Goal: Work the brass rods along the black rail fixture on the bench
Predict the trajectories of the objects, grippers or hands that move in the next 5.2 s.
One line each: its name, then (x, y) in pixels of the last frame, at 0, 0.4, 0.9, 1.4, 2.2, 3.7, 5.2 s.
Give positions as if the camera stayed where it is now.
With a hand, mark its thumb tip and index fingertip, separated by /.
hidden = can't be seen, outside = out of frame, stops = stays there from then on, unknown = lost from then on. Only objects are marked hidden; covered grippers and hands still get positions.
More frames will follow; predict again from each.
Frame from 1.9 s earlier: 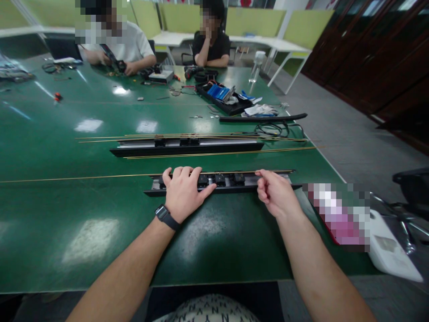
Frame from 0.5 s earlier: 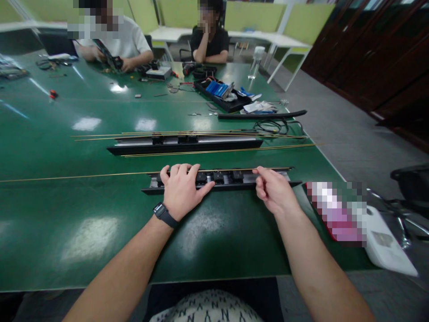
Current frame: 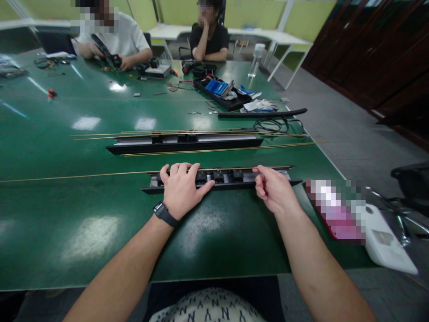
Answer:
left hand: (212, 181)/(201, 166) (211, 180)/(200, 166) (212, 181)/(200, 166) (212, 181)/(200, 166) (214, 181)/(209, 167) (214, 182)/(212, 167) (210, 180)/(199, 166)

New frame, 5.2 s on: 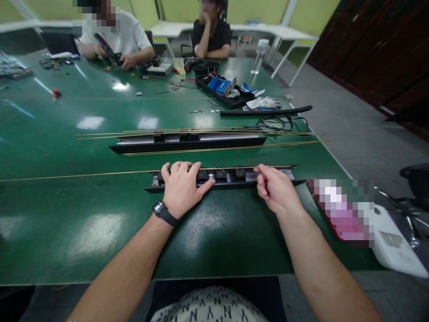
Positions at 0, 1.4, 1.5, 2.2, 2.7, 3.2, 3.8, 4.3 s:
left hand: (212, 179)/(201, 165) (214, 180)/(207, 163) (216, 182)/(209, 164) (218, 179)/(216, 169) (218, 180)/(217, 169) (216, 180)/(207, 162) (212, 177)/(198, 161) (211, 177)/(196, 164)

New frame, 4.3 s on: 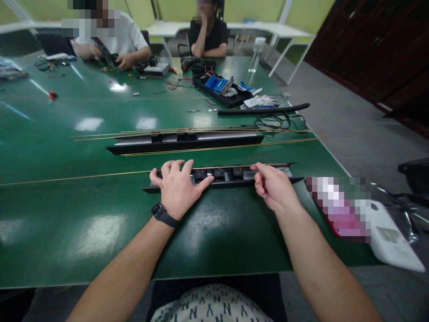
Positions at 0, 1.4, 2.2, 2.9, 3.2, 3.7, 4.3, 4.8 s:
left hand: (209, 176)/(194, 164) (205, 174)/(194, 165) (205, 175)/(196, 163) (206, 176)/(197, 164) (206, 176)/(200, 164) (212, 178)/(207, 164) (217, 179)/(210, 164) (217, 179)/(212, 166)

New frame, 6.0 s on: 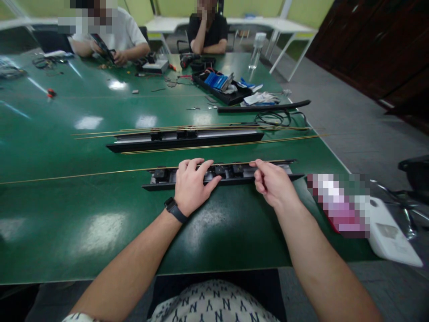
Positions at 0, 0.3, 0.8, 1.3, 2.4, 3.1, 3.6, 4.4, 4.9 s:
left hand: (217, 177)/(212, 162) (217, 177)/(205, 158) (211, 171)/(191, 156) (209, 172)/(191, 159) (209, 173)/(194, 161) (209, 173)/(195, 161) stops

